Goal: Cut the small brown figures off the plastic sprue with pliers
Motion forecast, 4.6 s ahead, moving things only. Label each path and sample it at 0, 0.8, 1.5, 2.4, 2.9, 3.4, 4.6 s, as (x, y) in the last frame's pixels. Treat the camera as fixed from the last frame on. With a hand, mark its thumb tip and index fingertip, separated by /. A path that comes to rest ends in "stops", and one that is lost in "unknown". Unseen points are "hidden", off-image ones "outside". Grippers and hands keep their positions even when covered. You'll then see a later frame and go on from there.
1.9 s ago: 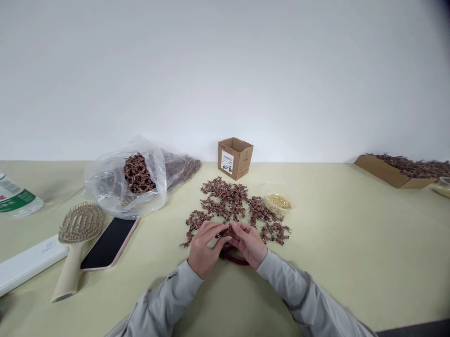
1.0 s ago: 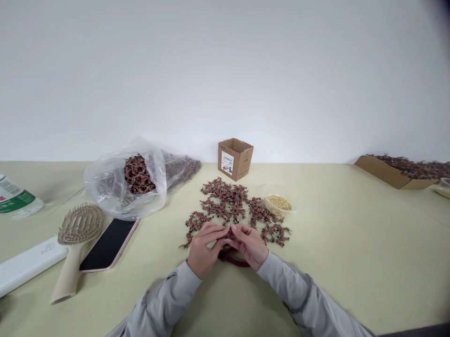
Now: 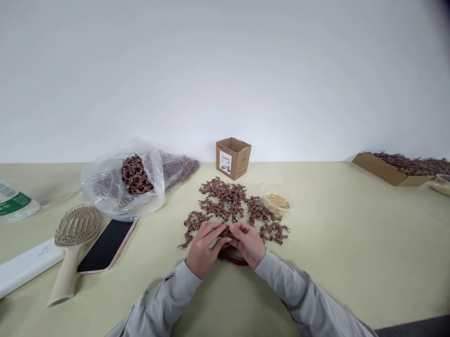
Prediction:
left hand: (228, 238)/(230, 227) (226, 236)/(230, 229) (225, 236)/(231, 230) (226, 236)/(230, 230) (224, 231)/(228, 231) (224, 232)/(226, 235) (227, 238)/(230, 229)

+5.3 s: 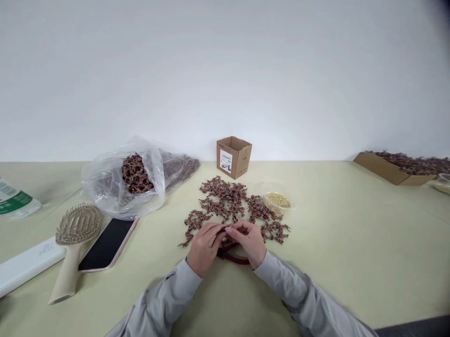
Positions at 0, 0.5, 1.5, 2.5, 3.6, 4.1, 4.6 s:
left hand: (224, 233)/(228, 227) (223, 234)/(228, 227) (221, 236)/(229, 229) (223, 240)/(230, 235) (223, 241)/(229, 239) (222, 239)/(228, 237) (222, 235)/(225, 232)

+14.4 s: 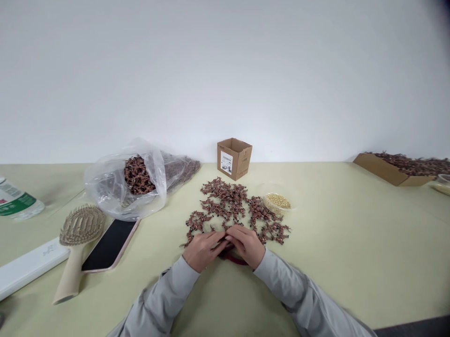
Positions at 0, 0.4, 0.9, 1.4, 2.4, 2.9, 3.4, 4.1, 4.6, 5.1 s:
small brown figure piece: (226, 236) (229, 234) (226, 235) (226, 234) (232, 228) (230, 231) (231, 229) (230, 233) stops
left hand: (226, 240)/(227, 238) (225, 238)/(228, 232) (224, 238)/(227, 236) (222, 237)/(226, 235) (226, 237)/(230, 229) (231, 240)/(228, 236) (229, 235)/(229, 228) (232, 240)/(232, 233) stops
right hand: (229, 237)/(225, 242) (232, 227)/(232, 239) (228, 234)/(228, 236) (228, 234)/(229, 237) (237, 226)/(236, 227) (236, 227)/(232, 229) (237, 225)/(234, 227) (235, 230)/(231, 233) stops

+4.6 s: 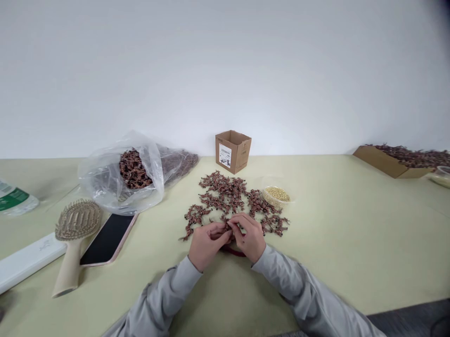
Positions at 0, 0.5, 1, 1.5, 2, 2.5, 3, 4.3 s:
red-handled pliers: (231, 250) (231, 250) (223, 252) (232, 253) (267, 256) (245, 244) (240, 238) (234, 239)
small brown figure piece: (228, 227) (227, 226) (220, 224) (207, 226) (208, 225) stops
left hand: (232, 234)/(232, 229) (232, 233)/(232, 228) (221, 228)/(222, 218) (208, 227)/(211, 217) (207, 226)/(214, 220) (206, 225)/(208, 216) stops
right hand: (233, 224)/(228, 227) (232, 223)/(227, 225) (227, 248)/(233, 241) (238, 260)/(236, 256) (274, 257)/(265, 258) (253, 258)/(251, 252) (249, 249)/(242, 240) (242, 248)/(236, 243)

